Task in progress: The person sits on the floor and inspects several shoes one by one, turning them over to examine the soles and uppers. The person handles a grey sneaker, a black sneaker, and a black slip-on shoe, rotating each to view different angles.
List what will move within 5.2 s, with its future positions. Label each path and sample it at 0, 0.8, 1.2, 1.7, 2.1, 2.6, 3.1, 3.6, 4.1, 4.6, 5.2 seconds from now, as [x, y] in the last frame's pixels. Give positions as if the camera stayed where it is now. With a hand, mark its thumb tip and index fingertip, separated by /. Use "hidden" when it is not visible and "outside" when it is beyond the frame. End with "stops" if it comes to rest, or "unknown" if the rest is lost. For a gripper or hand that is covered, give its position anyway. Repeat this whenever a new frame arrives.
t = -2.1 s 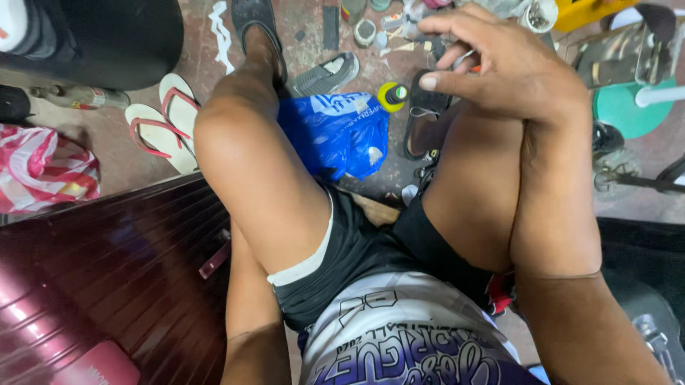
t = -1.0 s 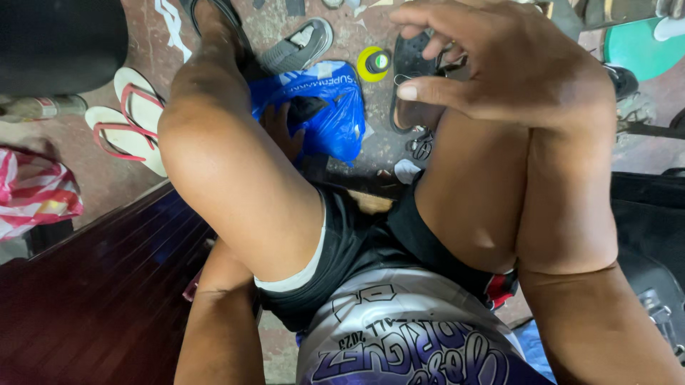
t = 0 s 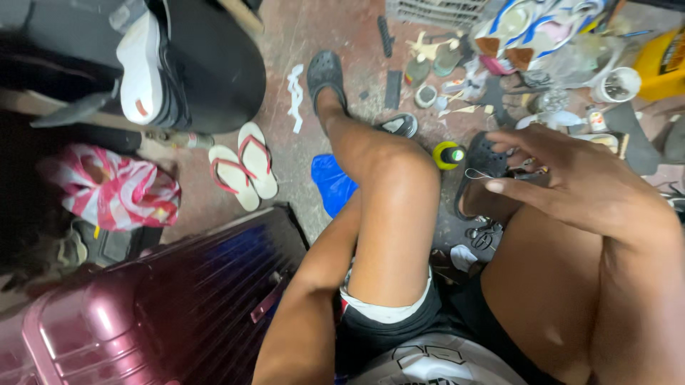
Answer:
blue plastic bag: [333, 182] [334, 197] [332, 202] [331, 196] [321, 200] [293, 223] stops
black sneaker with white midsole and loose grey outsole: hidden [346, 234] [334, 246] [327, 242] [321, 239] [312, 235] [414, 135] [617, 108] [578, 90] [488, 75] [553, 42]
left hand: [405, 178]/[401, 165] [339, 198]/[331, 204] [336, 204]/[333, 193] [342, 214]/[333, 214] [336, 219]/[320, 220] [275, 211]/[280, 229] [292, 155]/[348, 127] [446, 147]/[462, 119] [515, 209]/[481, 134] [477, 190]/[429, 139] [542, 158]/[483, 95]
right hand: [495, 187]/[498, 134] [486, 197]/[478, 143] [480, 199]/[475, 144] [483, 201]/[479, 144] [495, 208]/[491, 150] [490, 210]/[484, 151] [494, 187]/[490, 136] [597, 170]/[607, 89] [565, 137]/[597, 64] [476, 174]/[479, 113] [552, 110]/[553, 73]

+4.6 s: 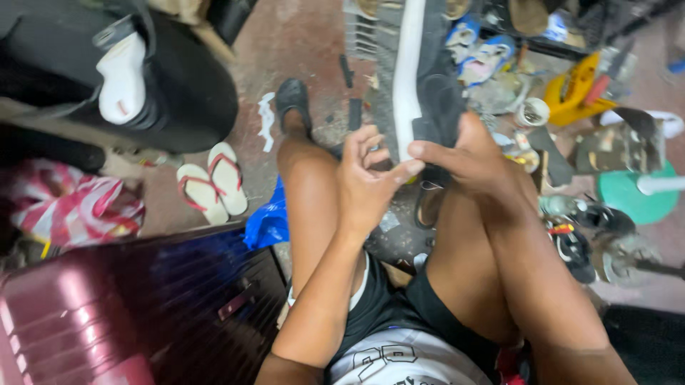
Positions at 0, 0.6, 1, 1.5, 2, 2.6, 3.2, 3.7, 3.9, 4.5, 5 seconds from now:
black sneaker with white midsole and loose grey outsole: [417, 75] [454, 45] [441, 59] [436, 61] [443, 62] [438, 62] [452, 35] [466, 38] [464, 41] [461, 41] [453, 56]
left hand: [417, 165]/[380, 130] [452, 119]/[413, 84] [414, 94]/[403, 99] [393, 92]/[401, 92] [413, 109]/[396, 113] [404, 116]/[390, 114] [404, 111]/[402, 101] [420, 113]/[424, 106] [422, 107]/[424, 108] [460, 137]/[447, 136] [453, 134]/[451, 138]
right hand: [414, 149]/[415, 106] [462, 96]/[461, 73] [453, 89]/[438, 74] [476, 65]/[436, 73] [459, 89]/[442, 75] [444, 106]/[443, 72] [430, 109]/[452, 68] [441, 110]/[471, 51] [451, 114]/[483, 50] [473, 129]/[486, 53] [479, 102]/[483, 65]

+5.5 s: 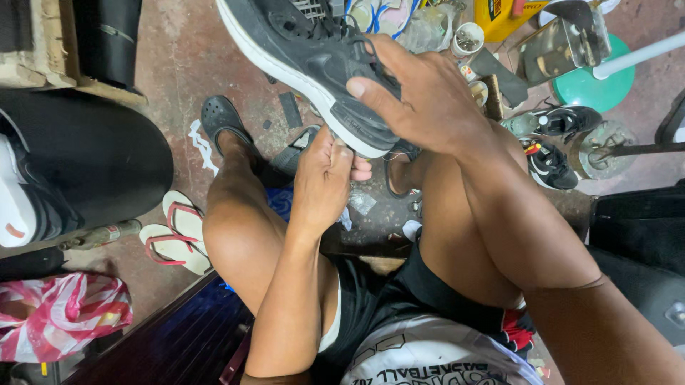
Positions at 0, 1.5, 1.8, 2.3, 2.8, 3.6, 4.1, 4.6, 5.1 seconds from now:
black sneaker with white midsole and loose grey outsole: [319, 64] [316, 98] [317, 108] [318, 97] [326, 90] [345, 74] [343, 81] [345, 76] [353, 98]
left hand: [343, 136]/[361, 127] [370, 172]/[326, 102] [361, 169]/[306, 118] [353, 144]/[282, 113] [345, 124]/[294, 120] [323, 112]/[300, 117] [322, 126]/[329, 95] [333, 134]/[326, 116] [312, 132]/[317, 152]
right hand: [355, 87]/[363, 44] [358, 71]/[347, 92] [365, 56]/[349, 78] [363, 55]/[359, 80] [338, 44]/[331, 68] [370, 29]/[355, 46] [393, 7]/[375, 19] [323, 115]/[365, 14] [349, 126]/[405, 52]

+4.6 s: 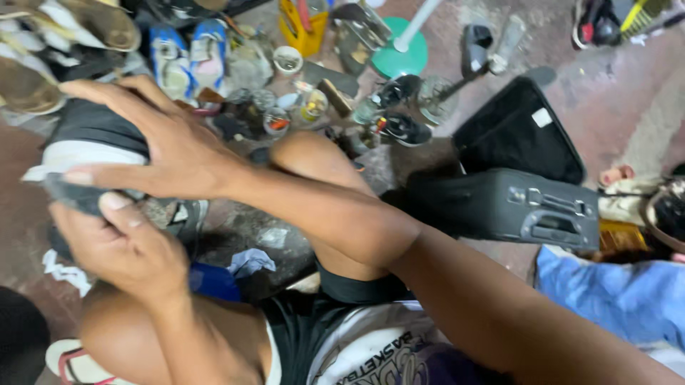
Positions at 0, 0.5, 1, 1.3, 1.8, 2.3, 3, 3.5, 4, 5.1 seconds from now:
black sneaker with white midsole and loose grey outsole: [96, 150] [138, 163] hidden hidden hidden [142, 161] [100, 188] [94, 185] [85, 187] [55, 208]
left hand: [113, 206]/[107, 192] [124, 210]/[149, 224] [123, 208]/[158, 218] [126, 199]/[156, 206] [127, 183]/[148, 185] [90, 182]/[107, 176] outside [12, 222]/[16, 223] outside/[8, 224] outside
right hand: [94, 194]/[80, 92] [126, 192]/[138, 108] [130, 183]/[146, 79] [132, 164]/[155, 71] [138, 160]/[163, 83] [137, 163]/[138, 94] [145, 162]/[116, 139] [137, 171]/[106, 142] [133, 193]/[94, 143] [105, 261]/[48, 201]

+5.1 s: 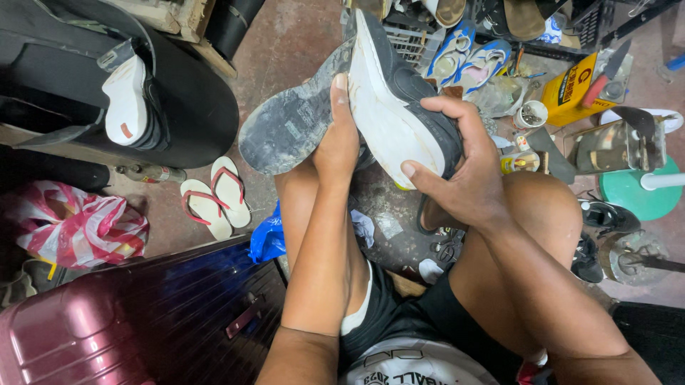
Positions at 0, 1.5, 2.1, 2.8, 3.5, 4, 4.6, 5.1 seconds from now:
black sneaker with white midsole and loose grey outsole: [398, 107] [447, 132] [461, 128] [496, 97] [455, 93] [422, 182] [425, 202] [426, 209]
left hand: [341, 84]/[339, 78] [385, 124]/[381, 124] [384, 122]/[368, 132] [357, 110]/[361, 95] [389, 86]/[385, 95] [422, 122]/[409, 124] [431, 138]/[417, 144] [439, 180]/[428, 167]
right hand: [407, 166]/[427, 106] [483, 189]/[485, 148] [500, 182]/[509, 132] [554, 126]/[558, 83] [509, 119]/[514, 87] [449, 162]/[464, 118] [451, 162]/[466, 149] [453, 170]/[472, 157]

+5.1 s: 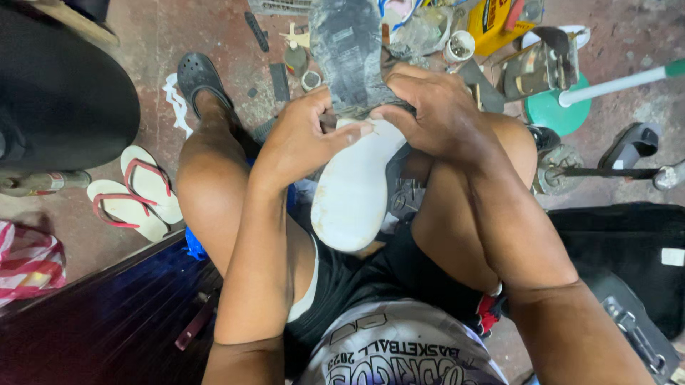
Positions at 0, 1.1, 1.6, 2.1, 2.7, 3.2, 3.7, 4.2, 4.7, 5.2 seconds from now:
black sneaker with white midsole and loose grey outsole: [356, 166] [412, 77] [380, 98] [375, 97] [393, 111] [393, 82] [370, 95] [360, 141] [353, 137] [299, 100]
left hand: [365, 130]/[351, 118] [336, 91]/[304, 34] [375, 98]/[334, 100] [357, 87]/[346, 86] [367, 89]/[353, 97] [335, 70]/[347, 61] [309, 69]/[354, 67] [322, 88]/[360, 112] [339, 90]/[335, 79] [324, 91]/[267, 55]
right hand: [378, 116]/[395, 99] [408, 64]/outside [366, 105]/outside [372, 114]/[377, 17] [384, 114]/[389, 29] [415, 84]/outside [392, 78]/outside [359, 85]/[363, 78] [359, 62]/[378, 9] [316, 110]/[318, 60]

